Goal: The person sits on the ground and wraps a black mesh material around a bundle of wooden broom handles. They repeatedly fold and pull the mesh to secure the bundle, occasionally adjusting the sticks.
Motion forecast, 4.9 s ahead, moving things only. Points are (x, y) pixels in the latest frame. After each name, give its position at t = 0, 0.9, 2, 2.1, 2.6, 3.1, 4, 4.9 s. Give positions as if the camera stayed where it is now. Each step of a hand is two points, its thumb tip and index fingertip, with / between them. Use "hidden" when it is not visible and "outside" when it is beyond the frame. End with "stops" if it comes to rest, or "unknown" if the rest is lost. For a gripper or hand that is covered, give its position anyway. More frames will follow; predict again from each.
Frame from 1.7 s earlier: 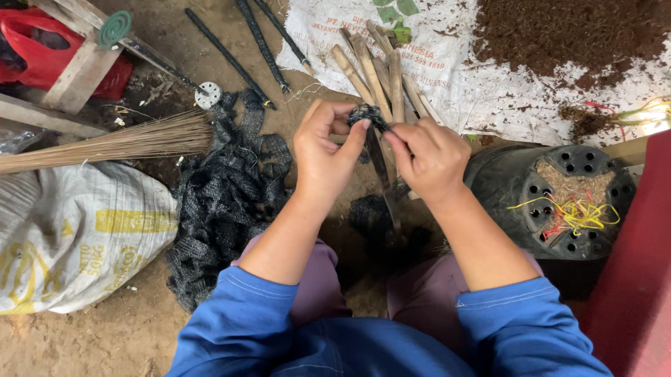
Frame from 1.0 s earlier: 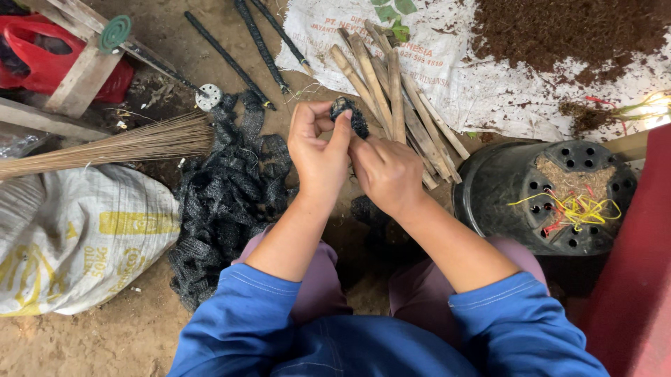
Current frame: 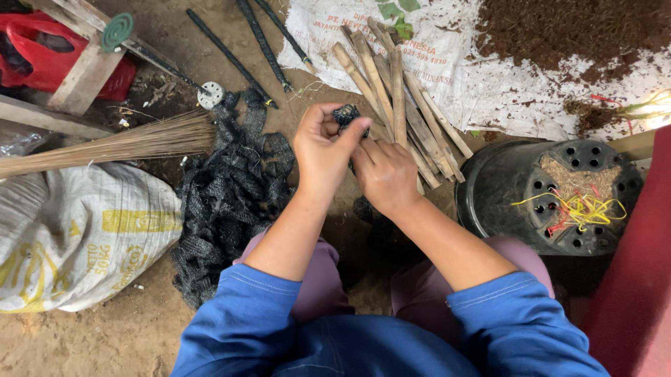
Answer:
black mesh strip: (350, 118) (358, 124) (382, 162) (382, 163) (384, 147) (371, 174) (371, 171) (361, 146)
long wooden stick: (351, 128) (357, 134) (379, 153) (379, 154) (379, 169) (411, 145) (382, 205) (359, 178)
left hand: (360, 122)/(346, 110) (357, 118)/(352, 103) (366, 112)/(356, 95) (367, 110)/(358, 93) (327, 136)/(316, 110) (350, 116)/(339, 94) (369, 163)/(370, 145) (335, 122)/(325, 111)
right hand: (358, 155)/(354, 149) (359, 190)/(358, 149) (469, 218)/(471, 213) (487, 188)/(483, 177) (469, 200)/(468, 183) (426, 241)/(415, 229) (385, 141)/(372, 137) (384, 163)/(386, 156)

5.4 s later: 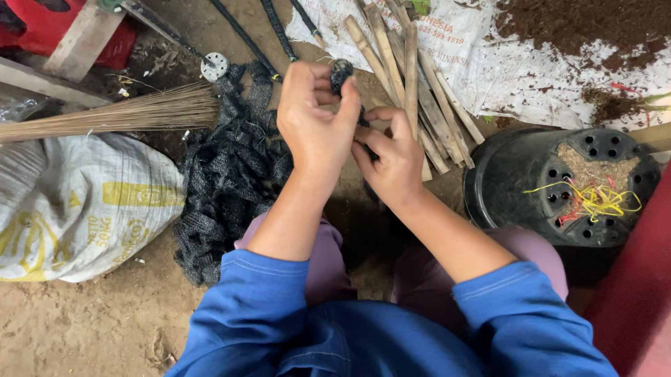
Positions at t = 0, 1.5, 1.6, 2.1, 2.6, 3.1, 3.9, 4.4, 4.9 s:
black mesh strip: (356, 115) (387, 133) (387, 131) (380, 125) (341, 89) (344, 104) (350, 108) (384, 120) (381, 111)
long wooden stick: (354, 120) (368, 166) (371, 165) (365, 160) (349, 130) (345, 115) (353, 118) (382, 136) (367, 133)
left hand: (351, 80)/(330, 76) (370, 97)/(372, 98) (370, 97)/(371, 100) (373, 92)/(356, 95) (351, 69)/(333, 54) (338, 68)/(322, 63) (349, 55)/(332, 85) (372, 121)/(365, 80) (372, 111)/(372, 92)
right hand: (353, 143)/(356, 131) (397, 121)/(398, 122) (401, 118)/(403, 118) (385, 141)/(397, 123) (342, 154)/(354, 127) (348, 134)/(354, 125) (354, 129)/(366, 120) (377, 126)/(393, 112) (381, 120)/(385, 111)

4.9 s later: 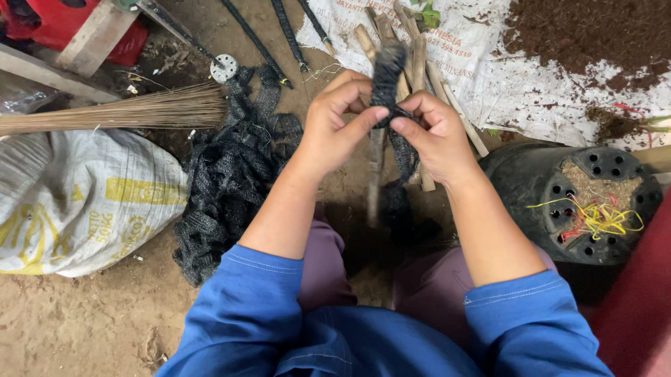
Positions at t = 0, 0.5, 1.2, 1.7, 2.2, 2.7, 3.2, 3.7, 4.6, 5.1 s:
black mesh strip: (394, 115) (384, 113) (366, 89) (394, 99) (385, 113) (396, 143) (385, 134) (355, 126) (341, 122) (352, 125)
long wooden stick: (379, 136) (385, 138) (375, 126) (389, 141) (392, 142) (378, 153) (337, 134) (347, 115) (339, 116) (352, 127)
left hand: (385, 114)/(387, 96) (377, 103)/(361, 100) (382, 91)/(354, 98) (390, 121)/(396, 95) (387, 130)/(395, 107) (374, 127)/(383, 106) (330, 106)/(336, 91) (343, 96)/(331, 86) (317, 83)/(333, 61) (343, 75)/(336, 72)
right hand: (393, 124)/(398, 116) (395, 121)/(401, 119) (368, 135)/(386, 123) (391, 134)/(401, 125) (396, 146)/(397, 131) (421, 159)/(425, 153) (451, 152)/(451, 141) (412, 205)/(399, 186) (350, 219)/(339, 190) (375, 209)/(363, 179)

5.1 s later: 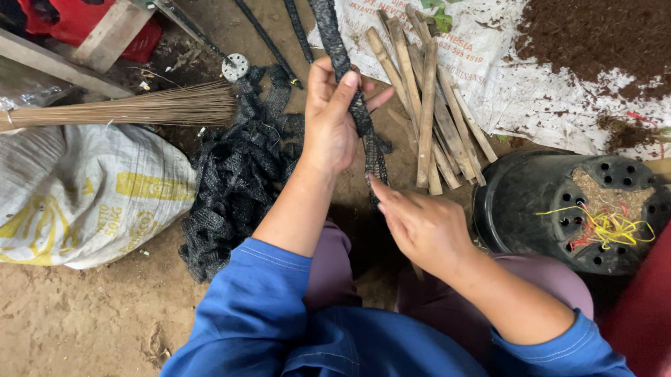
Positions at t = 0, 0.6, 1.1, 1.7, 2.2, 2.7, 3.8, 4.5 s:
black mesh strip: (363, 124) (366, 143) (363, 137) (364, 133) (371, 127) (347, 114) (387, 102) (380, 128)
long wooden stick: (363, 126) (353, 140) (361, 142) (365, 144) (371, 139) (349, 117) (386, 122) (328, 125)
left hand: (356, 74)/(349, 70) (346, 72)/(338, 67) (363, 79)/(348, 74) (349, 77)/(365, 70) (365, 64)/(342, 51) (325, 69)/(333, 77) (402, 108)/(394, 92) (316, 52)/(312, 49)
right hand: (384, 207)/(372, 178) (409, 192)/(400, 169) (398, 210)/(387, 184) (379, 219)/(371, 175) (389, 192)/(378, 148) (363, 181)/(363, 140) (382, 160)/(391, 128) (458, 158)/(461, 148)

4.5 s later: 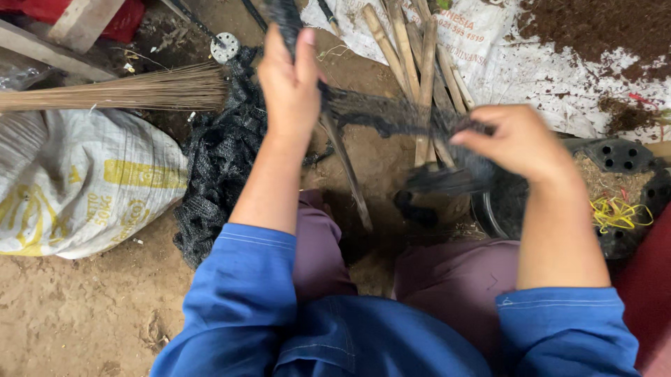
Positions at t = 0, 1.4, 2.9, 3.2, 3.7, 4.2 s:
black mesh strip: (377, 113) (391, 78) (401, 112) (394, 108) (376, 108) (378, 69)
long wooden stick: (323, 110) (258, 92) (325, 107) (350, 108) (368, 111) (390, 84)
left hand: (310, 31)/(305, 28) (160, 29)/(158, 16) (299, 36)/(303, 36) (325, 28)/(334, 43) (356, 42)/(361, 57) (398, 71)/(388, 58)
right hand: (457, 144)/(460, 133) (657, 101)/(655, 86) (577, 84)/(574, 90) (471, 100)/(484, 82) (389, 119)/(404, 99) (408, 115)/(417, 102)

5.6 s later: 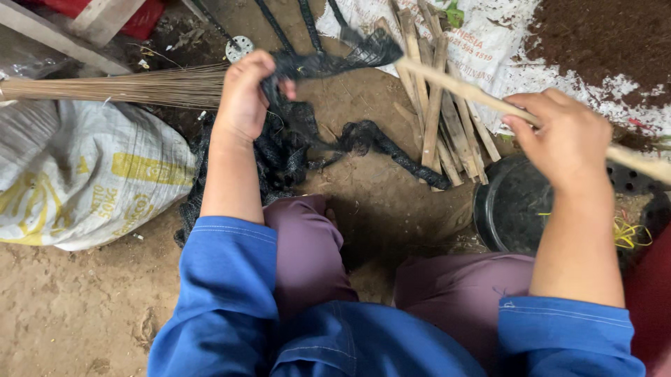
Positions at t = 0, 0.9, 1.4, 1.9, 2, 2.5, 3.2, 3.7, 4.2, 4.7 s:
black mesh strip: (309, 89) (351, 85) (287, 53) (363, 79) (359, 80) (368, 55) (365, 63) (365, 62) (369, 60) (368, 54)
long wooden stick: (503, 107) (512, 108) (605, 56) (462, 63) (459, 70) (461, 99) (461, 99) hidden hidden hidden
flat wooden stick: (433, 110) (433, 110) (433, 110) (433, 110) (433, 110) (433, 110) (427, 116) (446, 84) (464, 71) (457, 84)
left hand: (267, 65)/(273, 68) (356, 60)/(357, 59) (269, 21)/(274, 29) (365, 59)/(373, 67) (357, 56)/(367, 64) (365, 42)/(375, 53) stops
right hand: (506, 120)/(514, 109) (515, 126)/(524, 110) (584, 83)/(590, 67) (469, 114)/(474, 105) (468, 114)/(472, 101) (426, 92)/(430, 88) (417, 104)/(417, 102) (463, 48)/(465, 46) (466, 72)/(466, 70) (456, 77)/(463, 62)

